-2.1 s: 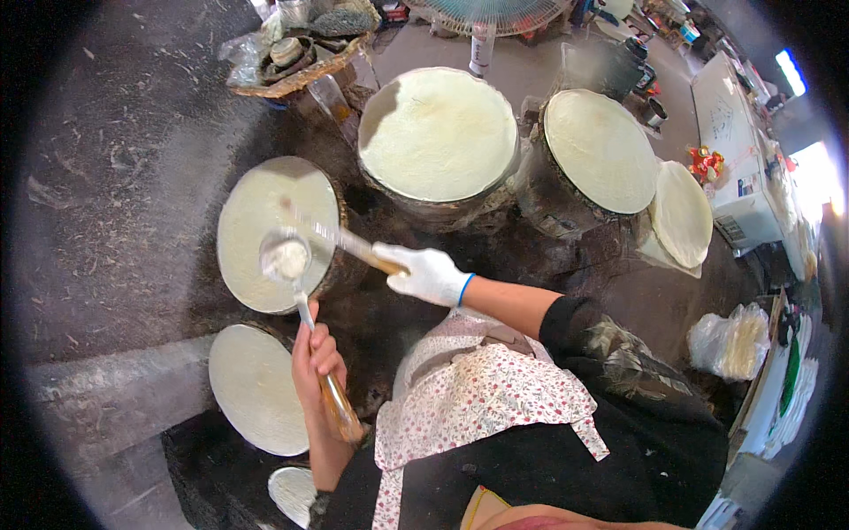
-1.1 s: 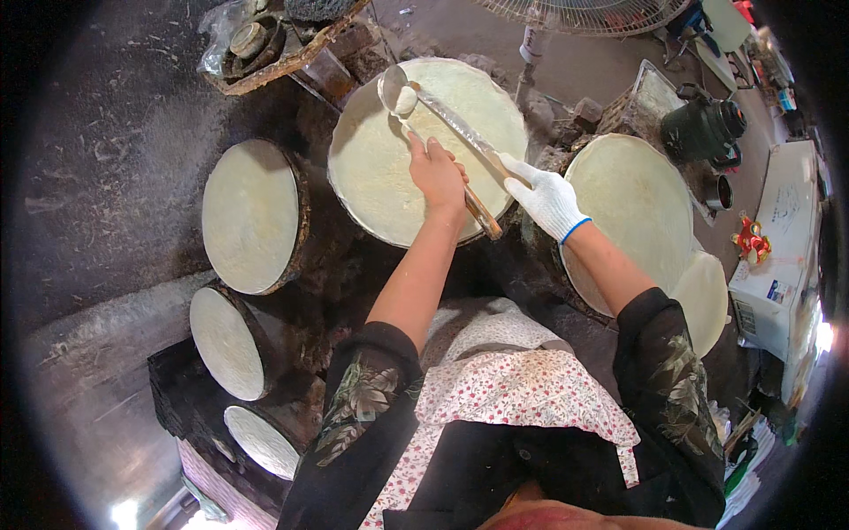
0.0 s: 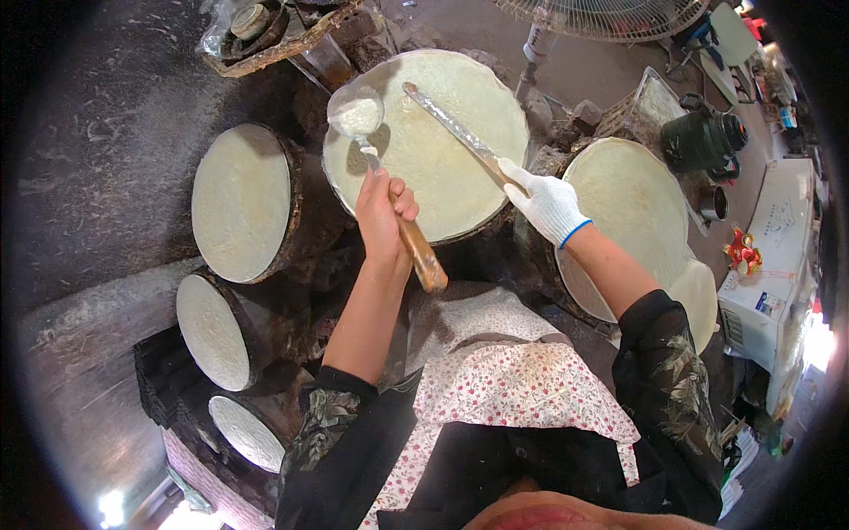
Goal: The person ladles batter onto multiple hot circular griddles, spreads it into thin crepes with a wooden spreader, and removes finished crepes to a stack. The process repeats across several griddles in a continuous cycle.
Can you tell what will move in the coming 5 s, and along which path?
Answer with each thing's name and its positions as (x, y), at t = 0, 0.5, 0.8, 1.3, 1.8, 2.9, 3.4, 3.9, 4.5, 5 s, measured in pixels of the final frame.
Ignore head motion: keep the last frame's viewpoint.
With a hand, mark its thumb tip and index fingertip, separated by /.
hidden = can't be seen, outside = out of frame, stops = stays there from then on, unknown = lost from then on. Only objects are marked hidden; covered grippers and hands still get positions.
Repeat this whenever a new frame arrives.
metal ladle with wooden handle: (378, 175) (416, 145) (383, 173) (360, 254) (317, 306) (442, 350) (421, 348) (414, 354) stops
long flat wooden spreader: (464, 136) (473, 132) (465, 140) (455, 151) (430, 177) (441, 368) (426, 363) (418, 368) stops
thin round crepe: (426, 146) (426, 146) (426, 146) (426, 146) (426, 146) (426, 146) (433, 129) (452, 120) (458, 102) (474, 119)
left hand: (380, 169)/(385, 169) (421, 137)/(420, 129) (380, 172)/(393, 160) (347, 263)/(367, 233) (308, 319)/(328, 286) (416, 361)/(445, 363) (403, 362)/(428, 353) (400, 370)/(422, 359) stops
right hand: (510, 187)/(503, 166) (515, 188)/(513, 164) (511, 190)/(504, 167) (497, 212)/(493, 184) (454, 238)/(455, 217) (642, 166)/(641, 150) (507, 133)/(496, 111) (485, 155)/(476, 152) (494, 132)/(486, 126) (524, 140)/(517, 140)

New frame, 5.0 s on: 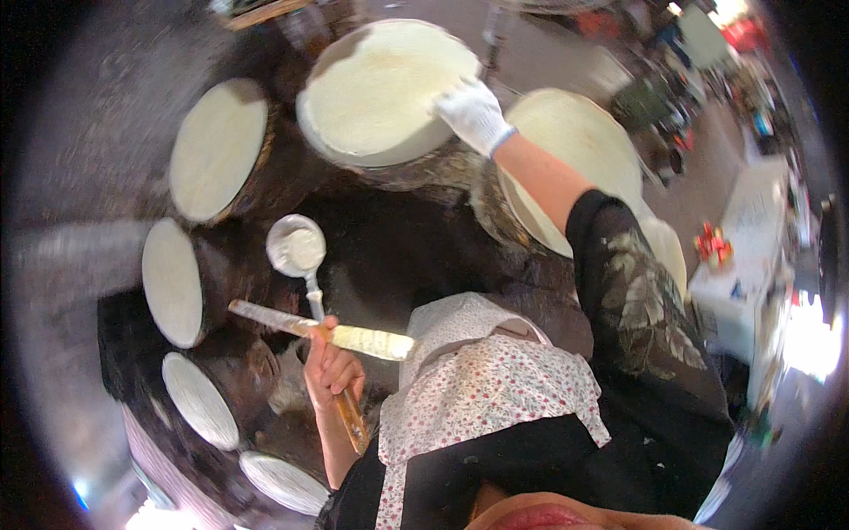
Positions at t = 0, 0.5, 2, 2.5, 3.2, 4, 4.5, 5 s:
metal ladle with wooden handle: (318, 313) (321, 307) (320, 321) (326, 323) (331, 323) (332, 333) (324, 357) (336, 453)
long flat wooden spreader: (322, 331) (322, 323) (322, 342) (328, 340) (332, 342) (334, 351) (289, 373) (283, 428)
thin round crepe: (391, 87) (527, 181) (492, 165) (551, 179) (612, 232) (598, 229) (528, 238) (528, 238)
left hand: (305, 329)/(327, 320) (306, 318)/(329, 317) (300, 337)/(325, 332) (306, 333)/(333, 330) (310, 333)/(336, 332) (313, 341)/(333, 341) (322, 361)/(336, 367) (333, 456)/(326, 455)
right hand: (445, 108)/(439, 109) (577, 222)/(569, 214) (535, 110)/(535, 105) (656, 167)/(646, 157) (576, 269)/(580, 264) (546, 274)/(549, 260) (357, 403)/(313, 353) (300, 405)/(286, 404)

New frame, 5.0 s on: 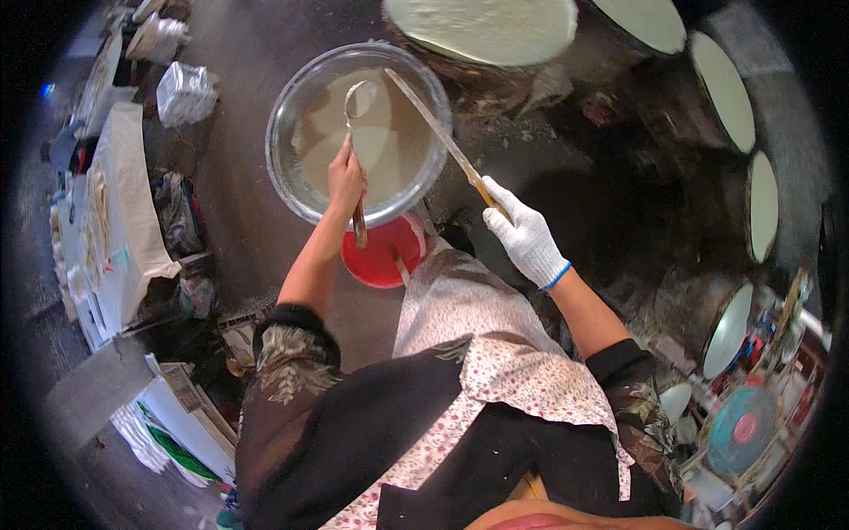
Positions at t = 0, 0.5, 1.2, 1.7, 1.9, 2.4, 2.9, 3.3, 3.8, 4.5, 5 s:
metal ladle with wooden handle: (354, 156) (380, 165) (349, 147) (369, 166) (376, 159) (242, 112) (258, 173) (258, 160) (692, 106) (731, 337) (727, 327)
long flat wooden spreader: (451, 146) (409, 138) (395, 131) (394, 143) (405, 161) (306, 96) (310, 84) (392, 51) (723, 209) (696, 384) (689, 359)
left hand: (352, 153)/(353, 136) (379, 165)/(385, 165) (343, 144)/(346, 126) (370, 165)/(373, 154) (373, 152)/(369, 163) (233, 117)/(230, 148) (251, 178)/(240, 203) (254, 156)/(256, 158) (682, 91)/(695, 100) (738, 341)/(732, 344) (725, 323)/(728, 335)
right hand: (490, 215)/(490, 179) (434, 165)/(425, 150) (435, 184)/(424, 153) (419, 170)/(414, 157) (425, 193)/(419, 174) (385, 182)/(357, 129) (407, 184)/(383, 140) (465, 163)/(455, 117) (677, 261)/(696, 247) (676, 370)/(677, 378) (677, 334)/(673, 349)

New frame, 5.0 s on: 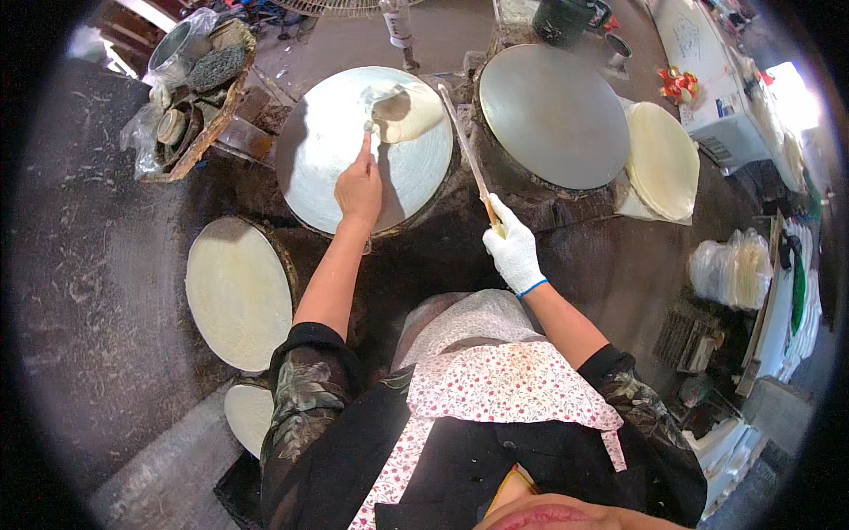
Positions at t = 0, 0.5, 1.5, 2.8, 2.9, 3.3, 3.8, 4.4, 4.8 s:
metal ladle with wooden handle: (370, 152) (295, 159) (332, 260) (351, 280) (356, 285) (372, 291) (390, 284) (387, 305) (319, 259)
long flat wooden spreader: (471, 159) (421, 131) (384, 124) (357, 140) (361, 143) (380, 140) (376, 124) (370, 175) (381, 178)
left hand: (374, 162)/(372, 136) (309, 173)/(295, 141) (343, 296)/(330, 264) (367, 315)/(348, 285) (375, 317)/(353, 289) (398, 318)/(372, 294) (418, 311)/(389, 288) (414, 325)/(386, 308) (334, 267)/(310, 253)
right hand: (491, 233)/(496, 201) (439, 185)/(445, 158) (415, 171)/(420, 147) (406, 166)/(393, 147) (409, 166)/(395, 149) (417, 155)/(405, 144) (414, 141)/(394, 128) (419, 165)/(402, 160) (430, 157)/(410, 153)

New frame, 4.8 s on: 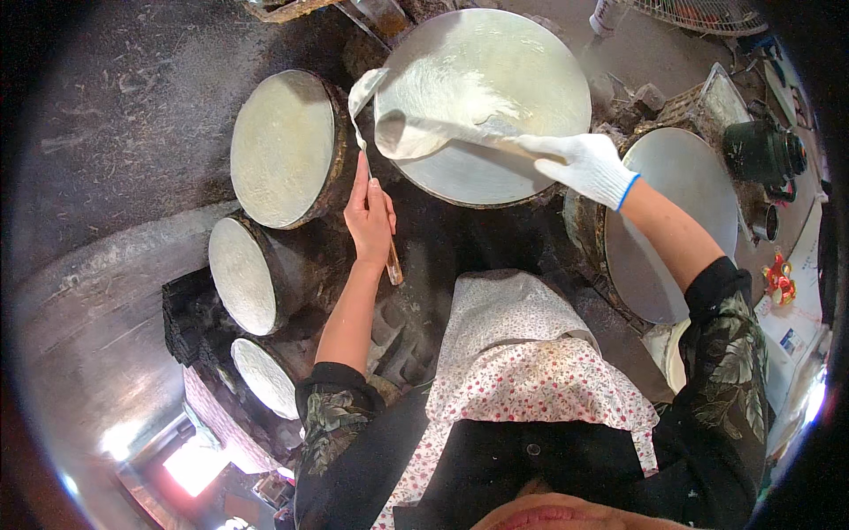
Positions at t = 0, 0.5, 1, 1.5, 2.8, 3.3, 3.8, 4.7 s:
metal ladle with wooden handle: (367, 166) (396, 218) (221, 259) (237, 265) (303, 272) (335, 266) (351, 254) (401, 164)
long flat wooden spreader: (478, 135) (495, 157) (394, 151) (438, 144) (439, 199) (509, 204) (548, 187) (509, 157)
left hand: (375, 182)/(364, 154) (403, 252)/(394, 222) (252, 297)/(213, 255) (253, 298)/(234, 259) (308, 312)/(295, 270) (336, 308)/(327, 262) (349, 300)/(346, 254) (395, 169)/(408, 138)
right hand: (536, 154)/(521, 133) (561, 191)/(547, 169) (410, 216)/(410, 182) (418, 196)/(436, 162) (451, 237)/(450, 204) (508, 244)/(515, 217) (514, 239)/(538, 215) (521, 229)/(529, 206)

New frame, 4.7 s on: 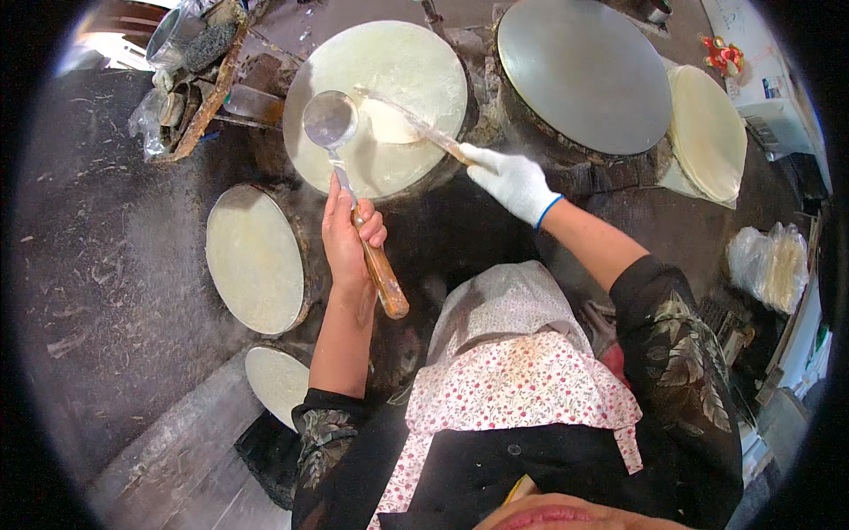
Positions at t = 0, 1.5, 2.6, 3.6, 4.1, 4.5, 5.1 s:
metal ladle with wooden handle: (346, 188) (301, 309) (417, 177) (627, 95) (499, 59) (538, 143) (530, 148)
long flat wooden spreader: (427, 130) (402, 217) (416, 185) (669, 137) (647, 89) (638, 78) (615, 56)
left hand: (342, 193)/(339, 167) (288, 309)/(283, 339) (388, 174)/(381, 218) (625, 101)/(632, 77) (512, 63)/(495, 42) (541, 158)/(530, 127) (533, 191)/(525, 152)
right hand: (481, 175)/(472, 154) (444, 238)/(433, 212) (464, 243)/(465, 241) (669, 198)/(673, 180) (647, 146)/(650, 132) (639, 136)/(646, 118) (629, 114)/(629, 94)

